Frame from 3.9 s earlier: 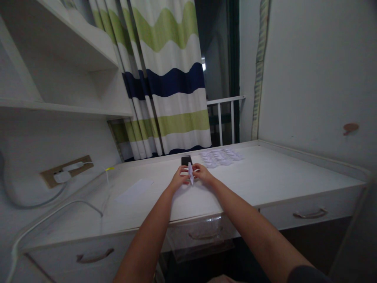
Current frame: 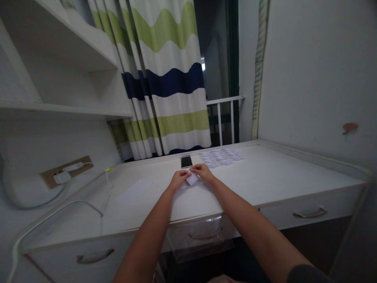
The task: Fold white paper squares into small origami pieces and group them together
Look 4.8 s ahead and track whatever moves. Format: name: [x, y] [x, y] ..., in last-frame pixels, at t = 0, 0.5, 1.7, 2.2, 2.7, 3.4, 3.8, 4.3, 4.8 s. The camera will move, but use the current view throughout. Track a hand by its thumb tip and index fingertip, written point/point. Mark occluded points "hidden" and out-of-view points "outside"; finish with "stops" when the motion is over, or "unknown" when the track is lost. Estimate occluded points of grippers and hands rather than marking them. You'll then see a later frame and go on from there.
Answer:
folded white origami paper: [191, 178] [192, 179] [193, 177] [189, 169] stops
left hand: [193, 174]/[192, 175] [192, 174]/[192, 177] [193, 175]/[192, 177] [190, 171]/[190, 173] [187, 168]/[188, 171] [188, 170]/[187, 167] stops

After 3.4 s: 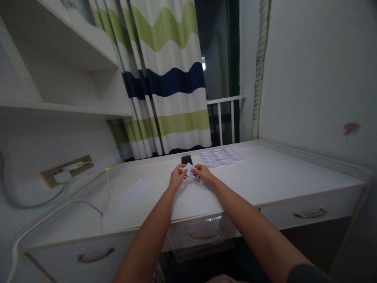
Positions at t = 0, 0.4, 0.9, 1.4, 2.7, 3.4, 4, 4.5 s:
folded white origami paper: [189, 170] [188, 169] [189, 169] [189, 168] [189, 175] stops

